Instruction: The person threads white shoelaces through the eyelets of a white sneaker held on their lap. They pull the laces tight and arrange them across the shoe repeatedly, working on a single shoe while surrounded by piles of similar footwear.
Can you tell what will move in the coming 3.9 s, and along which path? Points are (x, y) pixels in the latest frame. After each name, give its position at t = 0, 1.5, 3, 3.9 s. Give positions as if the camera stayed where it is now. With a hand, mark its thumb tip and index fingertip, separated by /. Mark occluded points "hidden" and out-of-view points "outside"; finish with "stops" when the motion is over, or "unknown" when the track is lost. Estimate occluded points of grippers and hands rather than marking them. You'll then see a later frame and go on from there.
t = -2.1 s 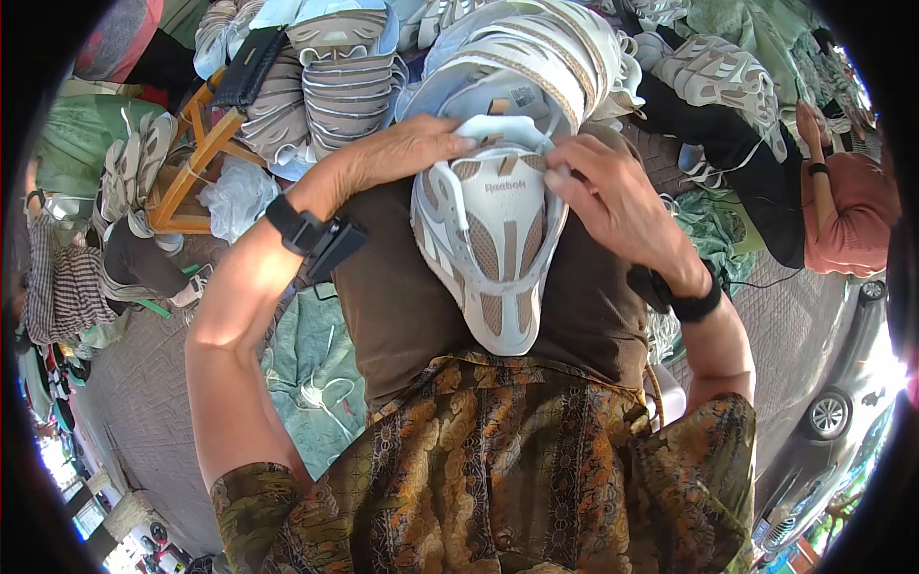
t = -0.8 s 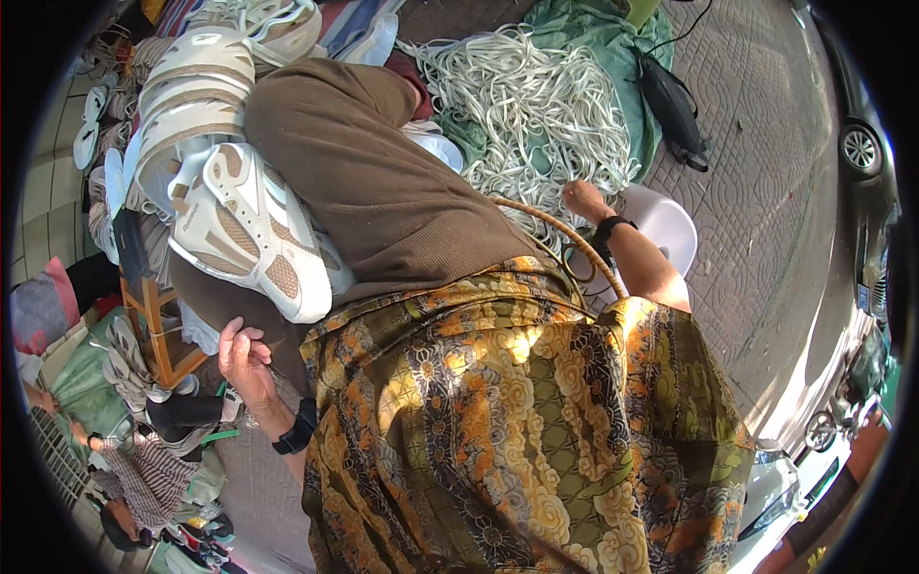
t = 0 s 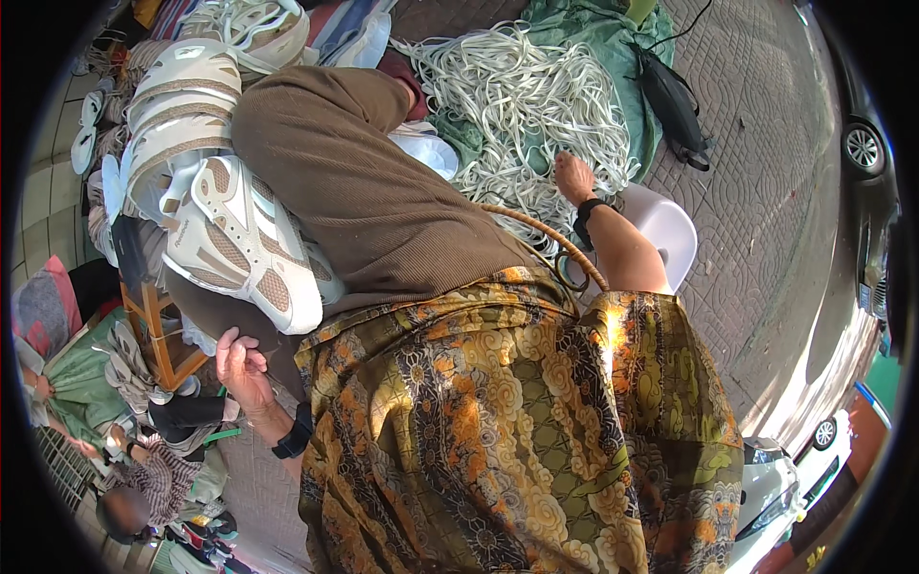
flat white shoelace: hidden (392, 215) (344, 323) (258, 362)
right hand: (559, 164)/(557, 162) (419, 219)/(403, 212) (594, 170)/(595, 168) (344, 289)/(343, 281)

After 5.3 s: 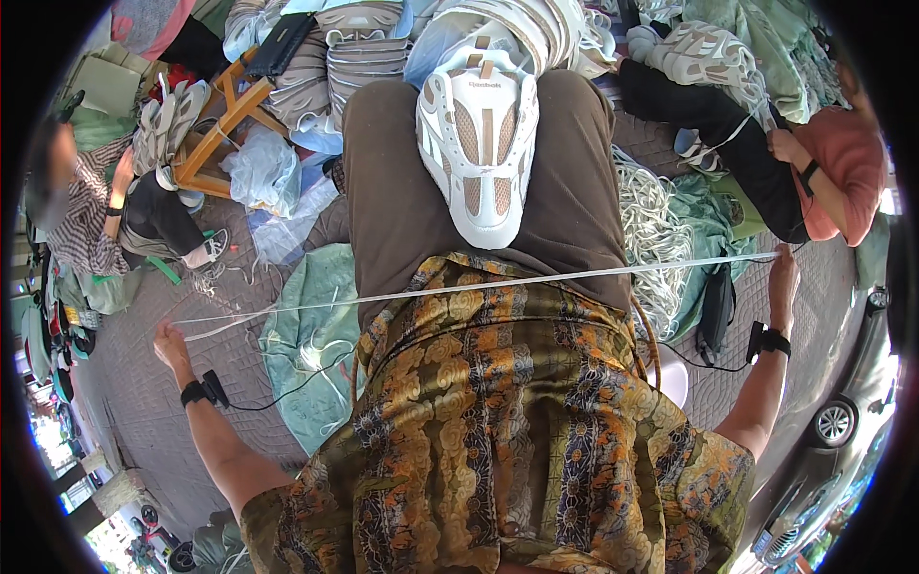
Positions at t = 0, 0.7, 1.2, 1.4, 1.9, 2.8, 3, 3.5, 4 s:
flat white shoelace: (481, 286) (480, 269) (489, 270) stops
left hand: (169, 329)/(171, 318) (399, 191)/(405, 180) (483, 208)/(465, 197) (492, 212)/(466, 196) (491, 215)/(475, 205) stops
right hand: (780, 254)/(777, 248) (542, 162)/(538, 159) (530, 167)/(524, 161) (531, 172)/(525, 165) (526, 168)/(525, 162) (527, 167)/(524, 163) (527, 171)/(527, 166) (519, 171)/(514, 164) (520, 169)/(497, 160)

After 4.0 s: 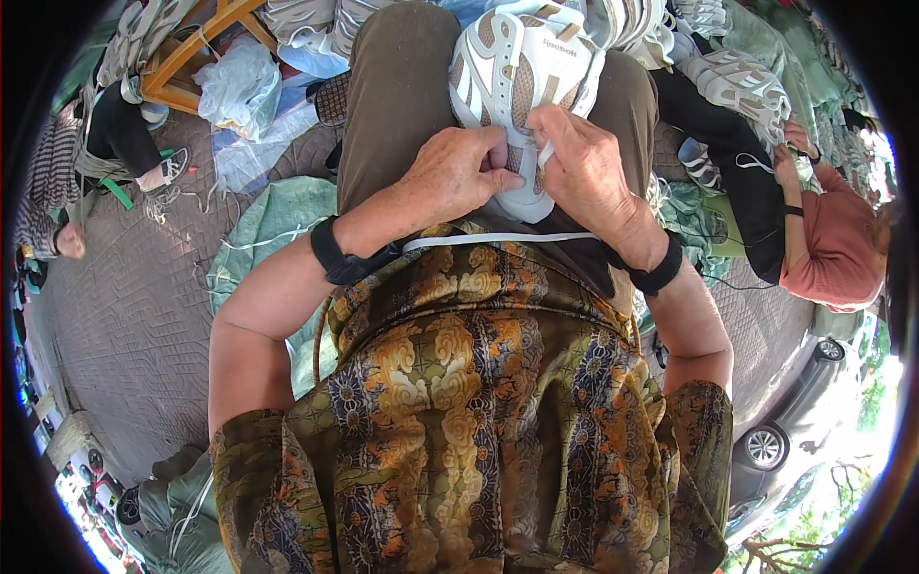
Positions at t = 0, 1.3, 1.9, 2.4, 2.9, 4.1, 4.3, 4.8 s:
flat white shoelace: (498, 237) (551, 266) (517, 127) (536, 140) (533, 136) (516, 122) stops
left hand: (511, 183)/(498, 167) (359, 116)/(355, 110) (196, 181)/(193, 180) (448, 142)/(454, 126) (176, 171)/(173, 164) (131, 375)/(132, 379) (142, 394)/(150, 397) (145, 393)/(152, 394)
right hand: (561, 143)/(542, 127) (796, 283)/(745, 260) (775, 259)/(776, 250) (591, 165)/(591, 141) (737, 225)/(738, 209) (769, 331)/(769, 328) (775, 340)/(773, 337) (765, 379)/(762, 382)

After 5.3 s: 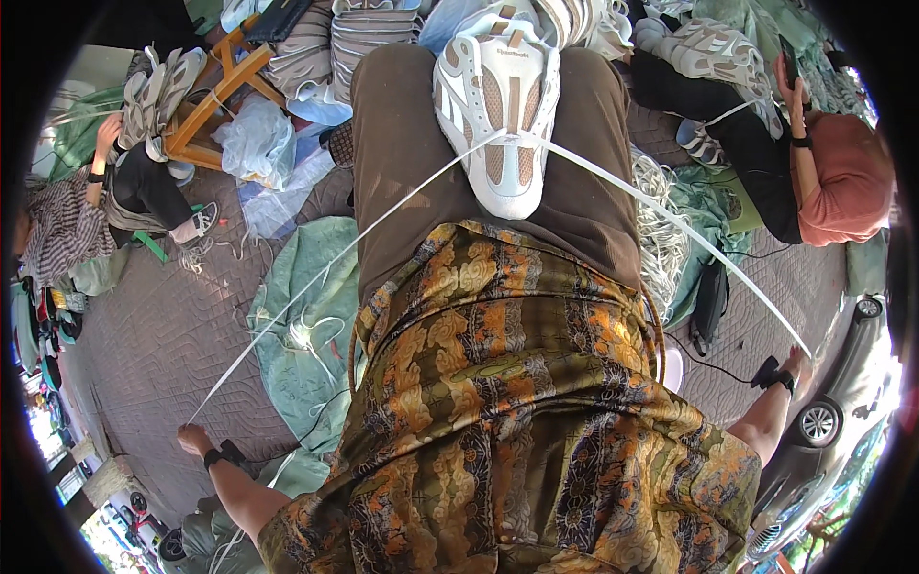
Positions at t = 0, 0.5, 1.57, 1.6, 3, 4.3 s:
white and tan sneaker upper: (501, 116) (501, 116) (487, 121) (481, 117) (499, 121) (502, 124)
flat white shoelace: (511, 136) (504, 135) (484, 153) (480, 150) (504, 148) (506, 150)
left hand: (188, 428)/(192, 424) (266, 195)/(267, 176) (439, 153)/(454, 142) (436, 156)/(450, 144) (466, 146)/(483, 128) (476, 143)/(475, 130)
right hand: (804, 337)/(806, 337) (657, 163)/(649, 153) (546, 155)/(552, 150) (528, 165)/(533, 155) (554, 149)/(546, 142) (537, 158)/(524, 130)

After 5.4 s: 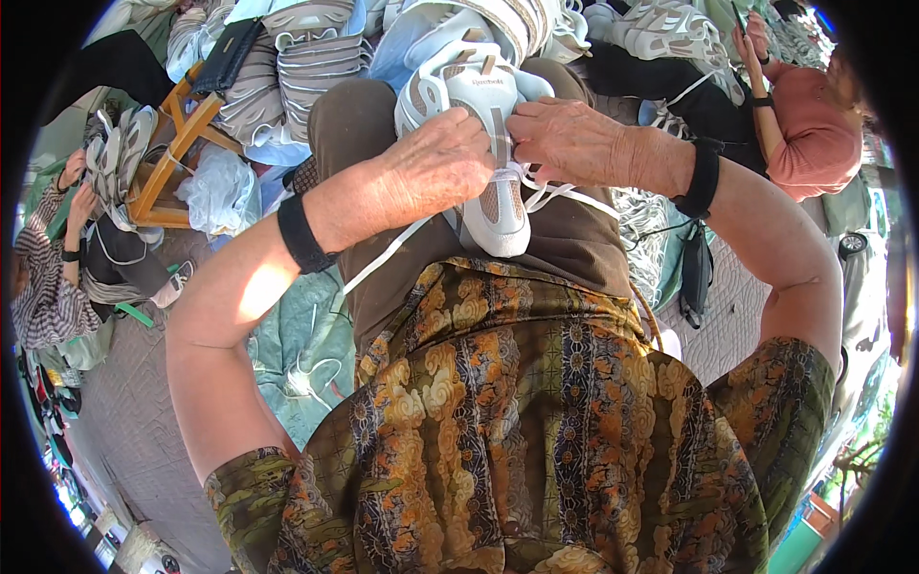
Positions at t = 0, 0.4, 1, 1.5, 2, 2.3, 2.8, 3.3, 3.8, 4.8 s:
white and tan sneaker upper: (481, 148) (471, 138) (475, 140) (473, 137) (465, 134) (453, 133) (455, 144) (457, 145) (468, 144) (471, 152)
flat white shoelace: (505, 175) (490, 172) (492, 177) (481, 171) (472, 165) (432, 177) (446, 184) (446, 176) (457, 174) (478, 170)
left hand: (471, 166)/(479, 161) (454, 178)/(462, 170) (453, 176)/(459, 173) (451, 174)/(451, 162) (444, 159)/(426, 162) (420, 154)/(411, 154) (425, 159)/(401, 159) (434, 147)/(415, 150) (441, 104)/(436, 114) (485, 52)/(493, 64)
right hand: (537, 178)/(534, 158) (513, 175)/(514, 162) (508, 171)/(506, 159) (488, 151)/(490, 148) (468, 113)/(473, 110) (444, 128)/(450, 125) (454, 146)/(454, 139) (465, 137)/(465, 130) (470, 125)/(469, 124) (500, 68)/(497, 69)

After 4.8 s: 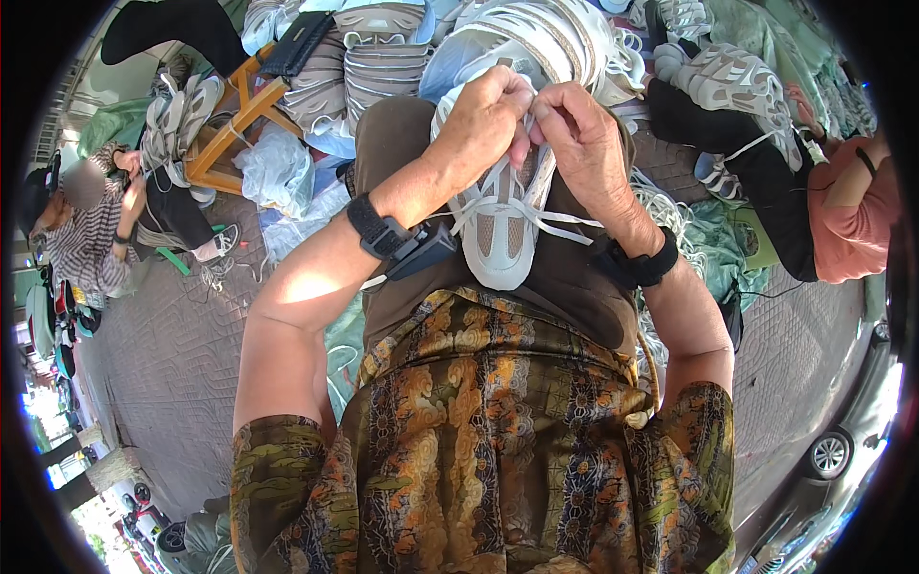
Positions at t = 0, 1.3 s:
left hand: (525, 91)/(533, 103) (520, 111)/(533, 114)

